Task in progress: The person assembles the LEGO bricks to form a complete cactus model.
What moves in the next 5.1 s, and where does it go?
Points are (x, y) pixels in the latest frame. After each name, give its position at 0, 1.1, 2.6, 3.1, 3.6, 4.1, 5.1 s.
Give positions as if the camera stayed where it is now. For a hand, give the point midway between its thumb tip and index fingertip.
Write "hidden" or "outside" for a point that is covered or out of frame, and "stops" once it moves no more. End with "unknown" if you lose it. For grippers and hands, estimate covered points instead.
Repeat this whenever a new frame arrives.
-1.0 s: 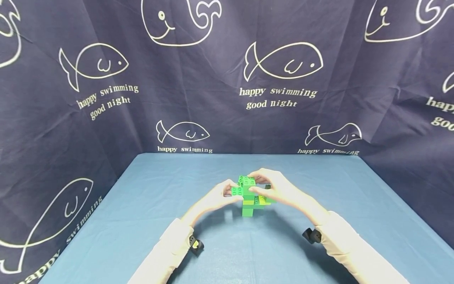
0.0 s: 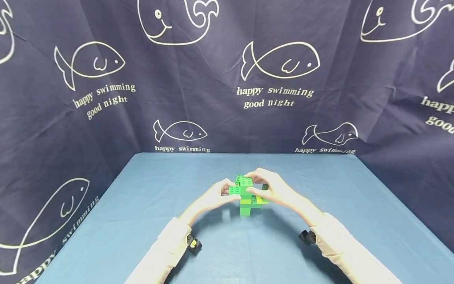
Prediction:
right hand: (251, 185) (251, 184) (258, 175) (256, 173) (255, 172) (254, 173) (250, 179)

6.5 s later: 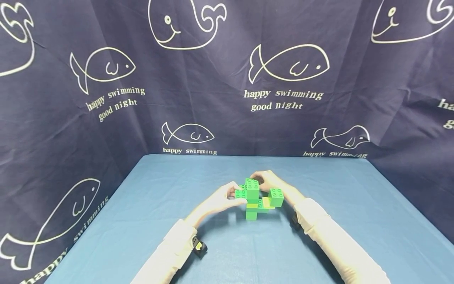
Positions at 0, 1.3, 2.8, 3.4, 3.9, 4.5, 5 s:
green square LEGO block: (248, 181) (259, 178) (261, 175) (262, 171) (261, 168) (257, 170) (256, 173)
right hand: (257, 184) (262, 179) (265, 175) (267, 170) (266, 166) (263, 169) (261, 173)

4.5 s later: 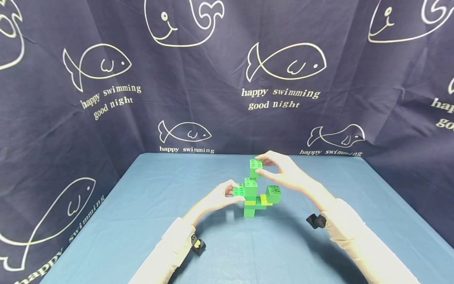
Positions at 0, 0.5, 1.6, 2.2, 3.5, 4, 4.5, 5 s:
left hand: (246, 197) (247, 197) (247, 197) (248, 197) (247, 196) (245, 187) stops
right hand: (260, 167) (259, 171) (256, 176) (257, 176) (255, 183) stops

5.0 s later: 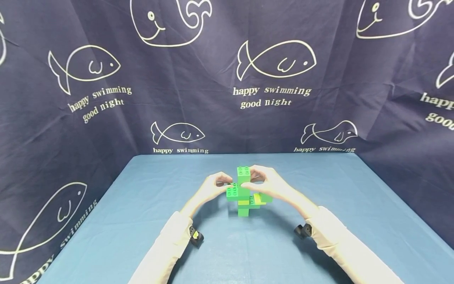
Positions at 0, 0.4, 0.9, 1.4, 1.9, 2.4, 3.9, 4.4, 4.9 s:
green square LEGO block: (234, 185) (234, 185) (232, 186) (230, 189) (229, 189) (226, 187) (219, 178) (219, 178) (221, 180)
left hand: (236, 184) (236, 184) (234, 188) (232, 189) (233, 190) (231, 188) (223, 176) (223, 176) (226, 179)

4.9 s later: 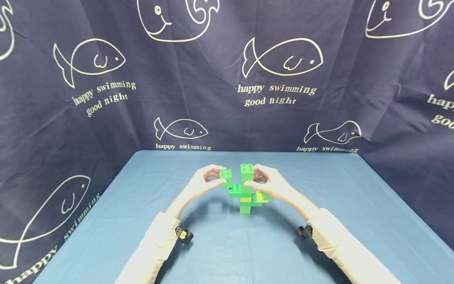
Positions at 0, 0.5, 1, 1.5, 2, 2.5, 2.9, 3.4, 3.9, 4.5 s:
green square LEGO block: (247, 172) (247, 172) (247, 172) (247, 172) (247, 172) (246, 167) (246, 165) stops
right hand: (252, 182) (252, 183) (252, 183) (252, 183) (250, 181) (260, 184) (269, 186) stops

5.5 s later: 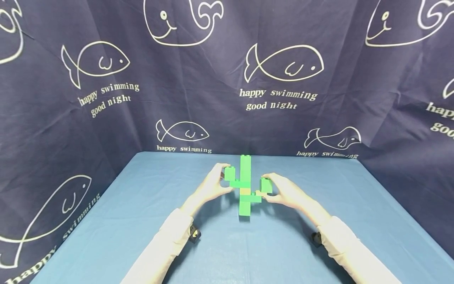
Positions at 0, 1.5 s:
green square LEGO block: (245, 162) (243, 176)
green square LEGO block: (230, 174) (230, 184)
left hand: (236, 178) (236, 189)

